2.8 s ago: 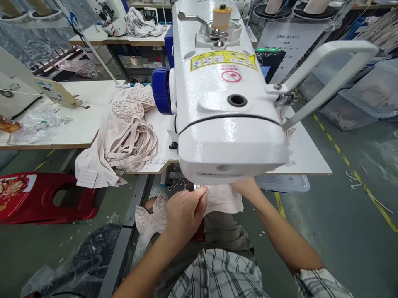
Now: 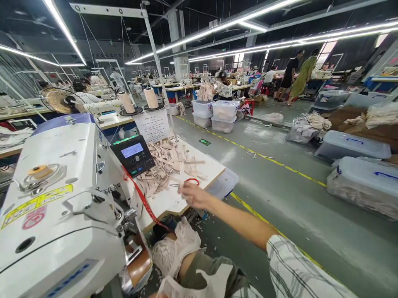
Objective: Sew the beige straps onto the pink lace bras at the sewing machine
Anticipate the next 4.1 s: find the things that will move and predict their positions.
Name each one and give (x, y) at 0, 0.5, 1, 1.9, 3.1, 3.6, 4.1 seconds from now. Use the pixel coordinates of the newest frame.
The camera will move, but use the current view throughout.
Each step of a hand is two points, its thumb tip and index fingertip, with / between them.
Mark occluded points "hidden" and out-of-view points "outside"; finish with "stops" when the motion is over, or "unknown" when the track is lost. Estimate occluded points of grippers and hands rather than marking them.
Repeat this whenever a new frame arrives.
beige strap: (182, 175) (170, 272) (176, 272) (146, 271) hidden hidden hidden
right hand: (176, 184)/(176, 191) (167, 282)/(174, 277) (169, 273)/(171, 273) (142, 271)/(144, 285) unknown

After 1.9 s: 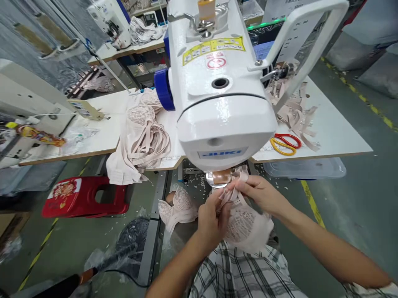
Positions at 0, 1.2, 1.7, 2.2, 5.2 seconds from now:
pink lace bra: (246, 223) (229, 205) (229, 206) (231, 204) (239, 193)
left hand: (226, 206)/(226, 194) (220, 181)/(227, 180) (221, 180)/(227, 178) (220, 182)/(226, 180) (228, 187)/(228, 174)

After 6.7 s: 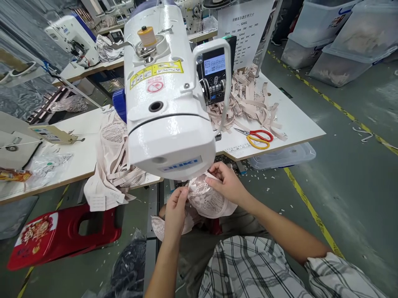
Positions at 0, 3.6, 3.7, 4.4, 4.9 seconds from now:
pink lace bra: (208, 198) (199, 212) (199, 214) (197, 206) (195, 206)
beige strap: hidden (234, 183) (224, 188) hidden hidden
left hand: (186, 188)/(191, 195) (203, 212)/(203, 212) (203, 213)/(202, 212) (208, 209)/(210, 208) (207, 212)/(209, 218)
right hand: (206, 179)/(210, 174) (231, 193)/(228, 195) (230, 195)/(225, 197) (211, 206)/(209, 209) (210, 211)/(211, 216)

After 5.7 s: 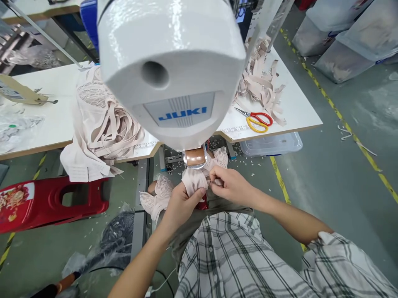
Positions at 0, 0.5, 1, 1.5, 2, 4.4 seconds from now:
pink lace bra: (196, 180) (198, 180) (197, 178) (179, 170) (180, 163) (206, 168)
beige strap: (211, 179) (216, 180) (215, 177) (202, 156) (203, 154) hidden
left hand: (204, 188)/(201, 193) (209, 186)/(203, 188) (206, 178)/(201, 180) (179, 207)/(173, 167) (191, 177)/(197, 163) (198, 169)/(195, 151)
right hand: (213, 185)/(214, 183) (210, 184)/(210, 187) (210, 180)/(209, 184) (205, 163)/(208, 166) (203, 156)/(206, 161) unknown

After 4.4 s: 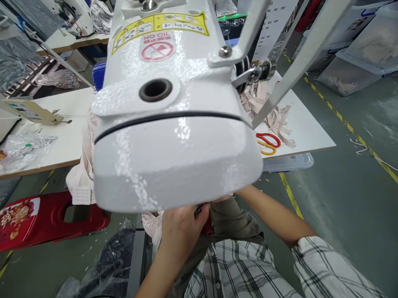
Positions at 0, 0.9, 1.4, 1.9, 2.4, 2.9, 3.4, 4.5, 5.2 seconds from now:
pink lace bra: (211, 201) (213, 196) (194, 202) (242, 247) (211, 216) (213, 204) (216, 208) (202, 212) (197, 210)
beige strap: hidden hidden (218, 198) (212, 203) (207, 207) (209, 210) hidden (194, 212) (188, 211)
red and yellow scissors: (267, 144) (267, 144) (267, 144) (267, 144) (267, 144) (267, 144) (262, 141) (237, 231) (220, 229)
left hand: (203, 201)/(200, 182) (203, 201)/(200, 182) (218, 218)/(194, 195) (223, 245)/(231, 228) (209, 212)/(208, 226) (206, 211)/(206, 226) (205, 217)/(200, 226) (193, 213)/(193, 223) (191, 212)/(191, 224)

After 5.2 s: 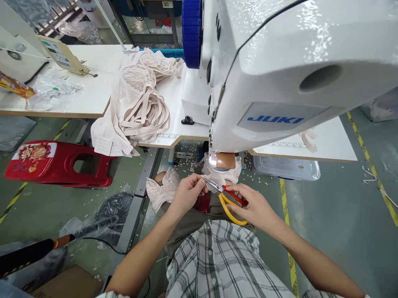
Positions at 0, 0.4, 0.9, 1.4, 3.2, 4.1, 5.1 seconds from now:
pink lace bra: (215, 179) (212, 182) (208, 193) (224, 204) (208, 167) (210, 165) (257, 189)
beige strap: (205, 178) (205, 178) (223, 178) (245, 177) hidden hidden (256, 181)
red and yellow scissors: (229, 200) (252, 195) (294, 132) stops
left hand: (209, 178)/(205, 189) (205, 176)/(199, 188) (220, 191)/(221, 199) (208, 209)/(217, 180) (217, 180)/(216, 158) (222, 179)/(220, 158) (247, 228)/(250, 202)
right hand: (229, 201)/(224, 190) (249, 189)/(244, 182) (228, 191)/(219, 192) (241, 180)/(232, 181) (234, 135)/(232, 133) (242, 155)/(238, 154) (259, 185)/(254, 192)

